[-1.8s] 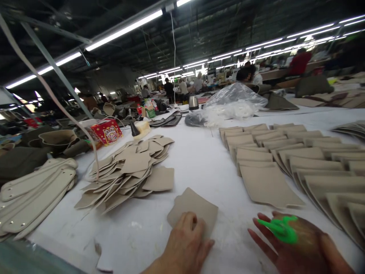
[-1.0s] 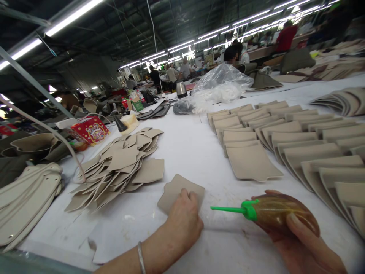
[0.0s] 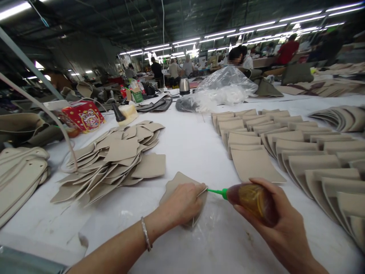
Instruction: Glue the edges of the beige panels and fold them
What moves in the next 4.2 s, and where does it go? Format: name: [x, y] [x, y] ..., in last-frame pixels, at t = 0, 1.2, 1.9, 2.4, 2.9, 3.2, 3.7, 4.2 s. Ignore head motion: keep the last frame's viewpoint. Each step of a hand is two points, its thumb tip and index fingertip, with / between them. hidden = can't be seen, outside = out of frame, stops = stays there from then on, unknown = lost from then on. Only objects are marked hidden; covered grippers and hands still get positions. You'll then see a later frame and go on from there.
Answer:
glue bottle with green nozzle: [251, 200] [251, 199] [250, 210] [247, 224] [249, 220] [250, 221] [252, 209] [251, 213]
left hand: [197, 198]/[209, 191] [198, 199]/[207, 192] [197, 200]/[201, 196] [199, 201]/[202, 192] stops
right hand: [239, 201]/[250, 181] [244, 201]/[252, 184] [243, 213]/[248, 194] [243, 219]/[246, 200] [244, 220]/[247, 200] [244, 220]/[247, 200] [245, 213]/[250, 193] [245, 213]/[249, 192]

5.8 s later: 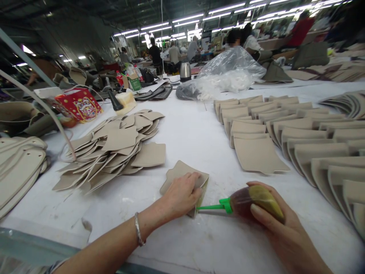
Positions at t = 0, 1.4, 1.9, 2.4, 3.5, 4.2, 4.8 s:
glue bottle with green nozzle: [254, 203] hidden hidden [282, 187] hidden [236, 187] [241, 181]
beige panel: [185, 186] [264, 159] stops
beige panel: [149, 155] [149, 155] [149, 151] [175, 191] [173, 187] [174, 183] [174, 184]
left hand: [199, 188]/[202, 178] [260, 173]/[267, 188] [160, 159]/[156, 155] [192, 194]/[190, 188] [182, 188]/[190, 186] [192, 185]/[195, 184] [191, 185]/[200, 181]

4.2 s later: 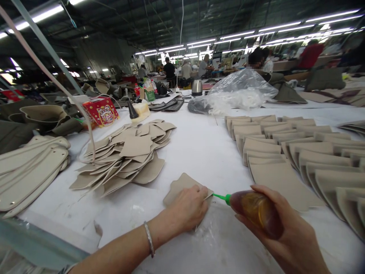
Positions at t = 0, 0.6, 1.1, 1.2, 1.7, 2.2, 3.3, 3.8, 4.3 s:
glue bottle with green nozzle: [255, 209] [259, 203] [261, 211] [260, 214] [259, 217] [258, 224] [259, 219] [258, 223] [263, 207]
right hand: [244, 212]/[253, 190] [248, 206]/[258, 187] [251, 209]/[259, 191] [250, 211]/[257, 193] [251, 219]/[256, 200] [249, 228]/[253, 206] [252, 222]/[258, 201] [253, 225]/[257, 201] [252, 213]/[262, 191]

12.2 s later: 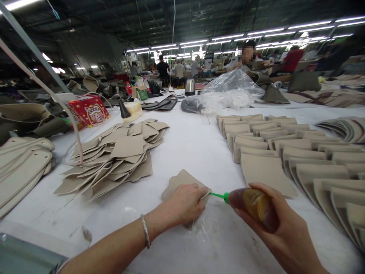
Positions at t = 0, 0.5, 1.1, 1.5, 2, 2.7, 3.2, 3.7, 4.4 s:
glue bottle with green nozzle: [252, 205] [253, 205] [250, 222] [251, 221] [247, 231] [247, 232] [252, 233] [251, 223] [253, 212]
left hand: [199, 201]/[207, 200] [199, 200]/[210, 198] [200, 199]/[209, 192] stops
right hand: [240, 205]/[250, 188] [244, 204]/[252, 188] [244, 216]/[249, 198] [243, 222]/[248, 204] [243, 228]/[246, 208] [243, 230]/[248, 209] [246, 232]/[251, 211] [244, 228]/[249, 206] [247, 211]/[251, 194]

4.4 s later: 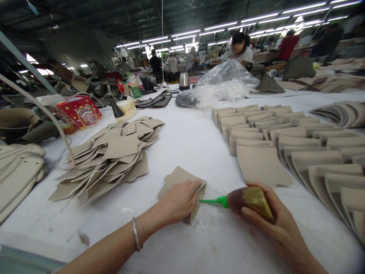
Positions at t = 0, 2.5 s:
left hand: [196, 192]/[204, 185] [159, 125]/[155, 121]

